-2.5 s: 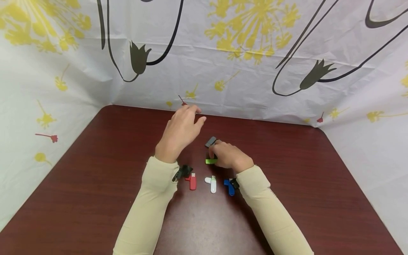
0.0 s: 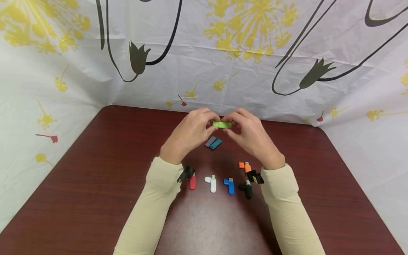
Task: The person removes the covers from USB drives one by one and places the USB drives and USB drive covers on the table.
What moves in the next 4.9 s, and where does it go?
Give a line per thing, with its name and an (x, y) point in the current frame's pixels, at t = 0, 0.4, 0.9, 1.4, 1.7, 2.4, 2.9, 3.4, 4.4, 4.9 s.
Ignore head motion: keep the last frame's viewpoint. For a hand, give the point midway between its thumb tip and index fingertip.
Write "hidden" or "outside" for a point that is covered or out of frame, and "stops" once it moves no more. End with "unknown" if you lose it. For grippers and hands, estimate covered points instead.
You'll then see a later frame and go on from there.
green USB drive: (224, 125) (224, 125) (225, 126) (226, 126) (227, 126) (227, 126) (230, 128) (233, 128) (230, 158) (229, 171)
right hand: (227, 128) (227, 128) (228, 128) (229, 128) (230, 128) (230, 128) (234, 130) (238, 132) (234, 161) (232, 168)

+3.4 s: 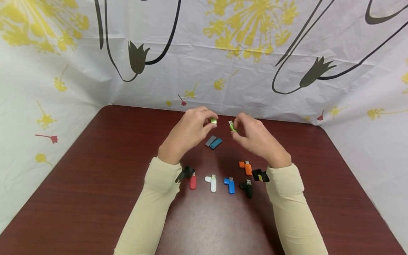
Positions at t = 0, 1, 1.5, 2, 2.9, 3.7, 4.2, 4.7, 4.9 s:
green USB drive: (233, 127) (230, 157) (229, 170) (230, 171) (231, 167) stops
green USB cap: (214, 122) (214, 121) (214, 122) (214, 122) (219, 132) hidden hidden hidden hidden
left hand: (222, 124) (223, 124) (222, 124) (222, 124) (227, 135) (232, 162) stops
right hand: (238, 132) (234, 161) (232, 168) (234, 169) (241, 152) (247, 147) stops

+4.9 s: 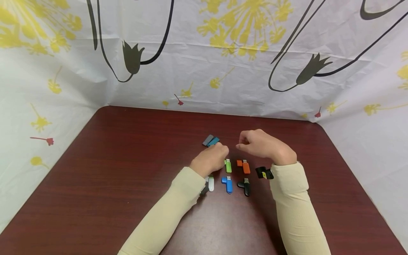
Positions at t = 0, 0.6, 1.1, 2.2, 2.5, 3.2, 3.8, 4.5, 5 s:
teal USB drive: (213, 142) (213, 142) (213, 142) (215, 145) (216, 148) (218, 148) (219, 151) (219, 151) (221, 147)
teal USB cap: (217, 139) (217, 139) (217, 139) (215, 142) (214, 143) (214, 146) (214, 148) (214, 151) (216, 146)
left hand: (227, 161) (217, 138) (207, 123) (210, 126) stops
right hand: (243, 147) (240, 143) (223, 145) (219, 152) (224, 153) (226, 154) (225, 151) (226, 152) (228, 148)

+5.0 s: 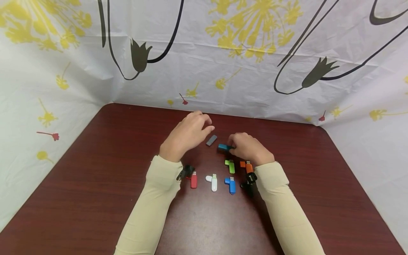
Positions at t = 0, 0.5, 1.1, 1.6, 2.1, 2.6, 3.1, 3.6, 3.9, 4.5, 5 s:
teal USB drive: (226, 147) (230, 132) (227, 127) (229, 126) (230, 126) (231, 125) (246, 121) (242, 122) (230, 136) hidden hidden
teal USB cap: (221, 147) (224, 130) (219, 125) (221, 125) (221, 126) (222, 124) (204, 115) (204, 113) (207, 115) stops
left hand: (216, 128) (217, 126) (226, 127) (227, 127) (228, 127) (228, 126) (213, 117) (211, 116) (215, 117) stops
right hand: (233, 149) (236, 136) (235, 130) (232, 129) (232, 129) (232, 128) (248, 123) (246, 125) (235, 139) (220, 163) (218, 168)

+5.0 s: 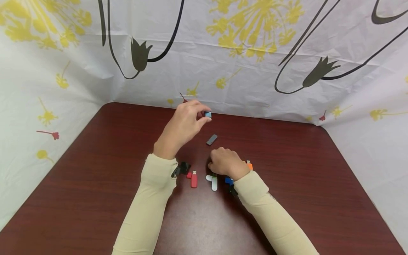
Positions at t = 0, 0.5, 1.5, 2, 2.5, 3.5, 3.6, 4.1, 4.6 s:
teal USB cap: (208, 115) (208, 115) (208, 125) (213, 140) (213, 147) (211, 161) stops
left hand: (216, 117) (215, 118) (216, 128) (219, 142) (213, 159) (213, 160) (212, 157) (207, 137) (202, 127)
right hand: (218, 167) (217, 168) (236, 140) (241, 136) (242, 136) (240, 137) (240, 137) (236, 136) (223, 130)

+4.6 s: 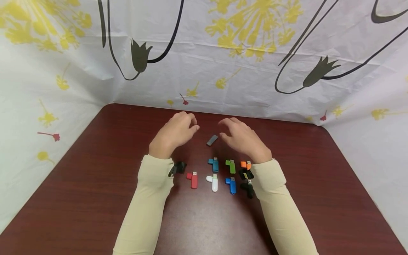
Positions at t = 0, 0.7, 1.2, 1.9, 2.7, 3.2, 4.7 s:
gray USB drive: (212, 140) (212, 140) (212, 143) (217, 152) (222, 133) (217, 126) (216, 123)
left hand: (201, 127) (203, 128) (205, 129) (206, 130) (210, 127) (215, 124) (218, 123)
right hand: (223, 130) (219, 134) (218, 143) (224, 152) (228, 136) (223, 128) (222, 125)

